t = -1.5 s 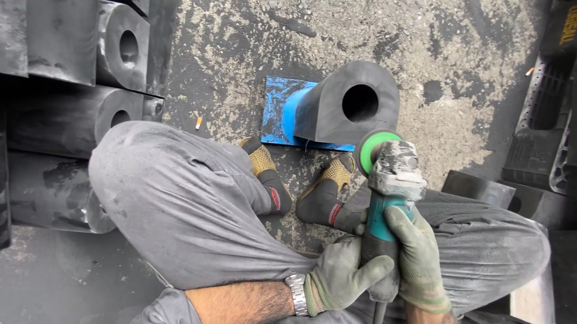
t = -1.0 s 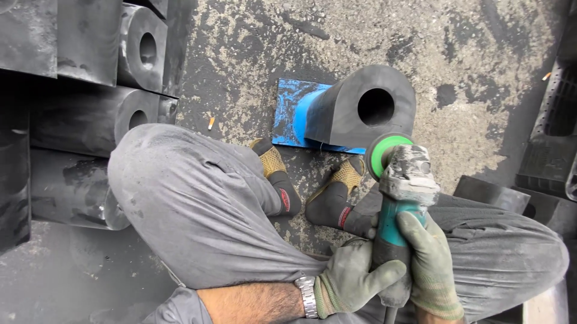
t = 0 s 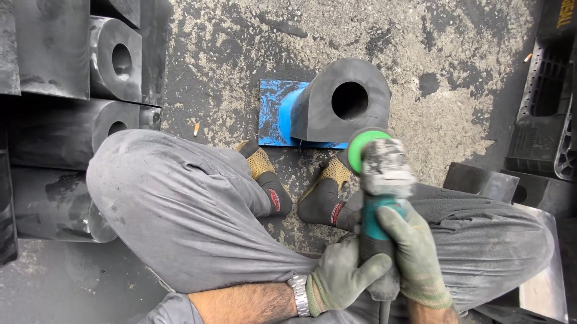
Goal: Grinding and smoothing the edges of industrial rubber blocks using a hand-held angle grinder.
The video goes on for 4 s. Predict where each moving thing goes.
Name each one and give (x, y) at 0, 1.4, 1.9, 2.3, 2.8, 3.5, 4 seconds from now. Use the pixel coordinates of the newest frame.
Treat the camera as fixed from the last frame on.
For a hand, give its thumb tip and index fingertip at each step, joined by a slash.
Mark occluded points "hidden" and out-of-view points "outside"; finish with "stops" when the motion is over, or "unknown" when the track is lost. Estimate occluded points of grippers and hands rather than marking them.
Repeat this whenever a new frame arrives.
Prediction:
teal angle grinder with green disc: (383, 205) (407, 246) (393, 234) (373, 226) (370, 220) (401, 211) (397, 207)
black D-shaped rubber block with a hole: (343, 103) (348, 114) (351, 131) stops
left hand: (387, 262)/(370, 256) (338, 104)/(321, 63) (352, 116)/(368, 84) (364, 89)/(363, 82) (364, 78)/(357, 80) (364, 70)/(355, 82) (360, 63)/(357, 84)
right hand: (385, 209)/(372, 199) (414, 246)/(390, 233) (394, 235)/(378, 222) (373, 226)/(361, 220) (373, 219)/(360, 215) (402, 209)/(383, 202) (396, 205)/(379, 198)

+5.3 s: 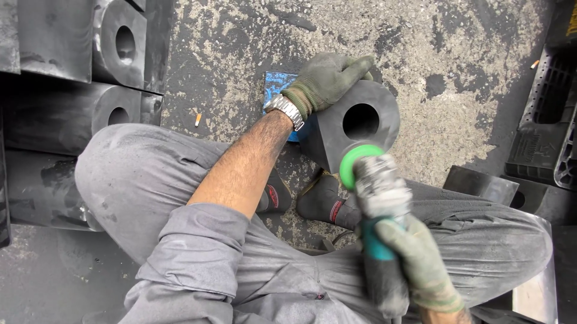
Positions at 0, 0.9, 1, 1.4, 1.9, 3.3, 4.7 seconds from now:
teal angle grinder with green disc: (383, 223) (385, 228) (357, 223) (414, 190) (414, 223) (384, 217) (397, 223)
black D-shaped rubber block with a hole: (354, 124) (352, 130) (348, 146) (356, 131) (364, 122) (352, 118) (352, 120)
left hand: (371, 61)/(367, 81) (353, 82)/(361, 75) (356, 89)/(359, 90) (358, 73)/(340, 71) (359, 113)/(360, 45) (358, 116)/(380, 50) (355, 113)/(378, 50)
right hand: (390, 221)/(372, 217) (399, 218)/(390, 200) (406, 195)/(395, 180) (422, 187)/(398, 182) (418, 224)/(393, 212) (384, 213)/(366, 208) (396, 223)/(374, 219)

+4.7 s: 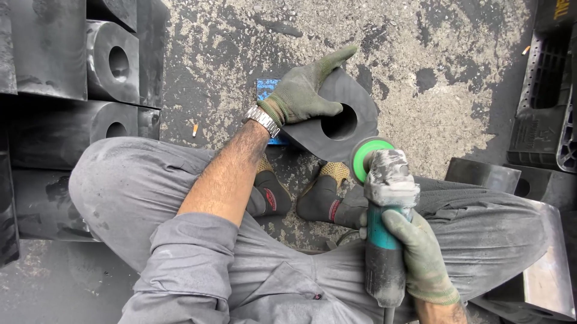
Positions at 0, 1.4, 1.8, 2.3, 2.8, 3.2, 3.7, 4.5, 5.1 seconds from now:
teal angle grinder with green disc: (388, 217) (388, 202) (376, 220) (365, 219) (370, 211) (364, 217) (364, 210) (421, 187) (355, 242)
left hand: (337, 111)/(352, 47) (339, 112)/(353, 48) (336, 110)/(350, 46) (337, 110)/(351, 47) (346, 86)/(345, 45) (346, 82)/(341, 44) (335, 72)/(333, 68) (330, 121)/(299, 77) (332, 101)/(350, 79)
right hand: (385, 217)/(366, 215) (384, 204)/(367, 201) (370, 220)/(355, 215) (360, 216)/(347, 211) (366, 206)/(353, 203) (364, 216)/(352, 214) (363, 208)/(351, 204) (430, 184)/(404, 171) (352, 244)/(340, 236)

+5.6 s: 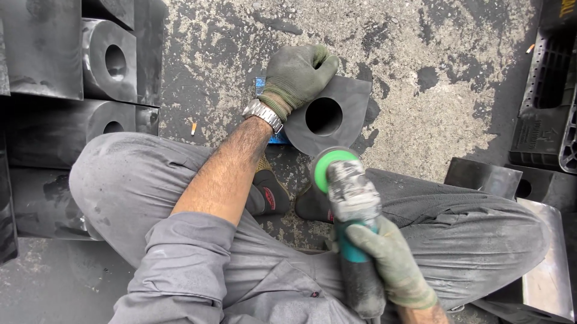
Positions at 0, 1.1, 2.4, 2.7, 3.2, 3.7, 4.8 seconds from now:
teal angle grinder with green disc: (356, 227) (361, 218) (345, 214) (370, 164) (370, 170) (379, 165) (346, 233)
left hand: (336, 60)/(325, 72) (334, 60)/(322, 73) (330, 51)/(323, 66) (328, 50)/(322, 67) (328, 48)/(322, 64) (327, 48)/(320, 60) (311, 108)/(337, 60)
right hand: (351, 228)/(339, 219) (355, 221)/(341, 216) (347, 210)/(337, 207) (368, 165)/(352, 164) (371, 170)/(355, 169) (381, 167)/(364, 164) (342, 233)/(333, 228)

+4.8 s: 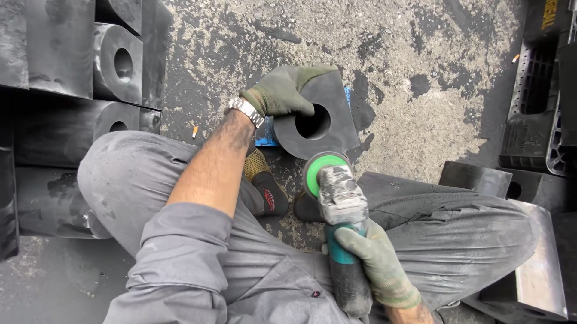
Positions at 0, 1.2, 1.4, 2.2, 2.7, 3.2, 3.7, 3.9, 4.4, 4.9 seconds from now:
teal angle grinder with green disc: (345, 230) (339, 222) (370, 204) (341, 226) (355, 226) (409, 218) (361, 241) (352, 245) (347, 228) (369, 199)
left hand: (310, 112)/(334, 68) (316, 114)/(338, 70) (319, 112)/(337, 70) (319, 110)/(337, 70) (320, 110)/(337, 71) (319, 112)/(277, 76) (314, 100)/(319, 69) (316, 97)/(333, 71) stops
right hand: (341, 230)/(332, 226) (339, 219)/(328, 217) (362, 205)/(348, 203) (337, 229)/(327, 223) (353, 227)/(338, 225) (424, 221)/(390, 203) (361, 243)/(346, 238) (347, 247)/(336, 240) (344, 229)/(333, 226) (369, 195)/(354, 195)

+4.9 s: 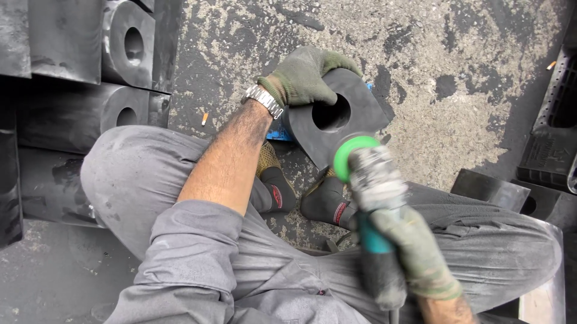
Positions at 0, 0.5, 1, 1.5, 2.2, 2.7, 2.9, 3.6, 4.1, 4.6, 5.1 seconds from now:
teal angle grinder with green disc: (379, 216) (380, 194) (378, 194) (379, 197) (347, 224) (359, 220) (370, 213) (346, 205) (410, 209) (442, 210) (456, 210)
black D-shaped rubber block with a hole: (333, 115) (331, 116) (333, 115) (331, 115) (330, 115) (329, 115) (329, 114) (330, 114) (325, 108) (329, 112) (342, 136)
left hand: (332, 99)/(354, 72) (347, 76)/(351, 70) (344, 64)/(348, 67) (342, 64)/(345, 68) (342, 63)/(345, 67) (340, 64)/(345, 68) (338, 62)/(343, 67) (332, 62)/(344, 63) (342, 48)/(331, 61) (306, 162)/(318, 121) (357, 186)/(340, 154)
right hand: (380, 213)/(362, 208) (381, 191)/(359, 192) (378, 192)/(356, 194) (378, 197)/(358, 195) (351, 218)/(339, 212) (365, 216)/(349, 208) (369, 213)/(352, 205) (340, 201)/(331, 204) (422, 205)/(394, 189) (473, 208)/(433, 191) (485, 211)/(443, 192)

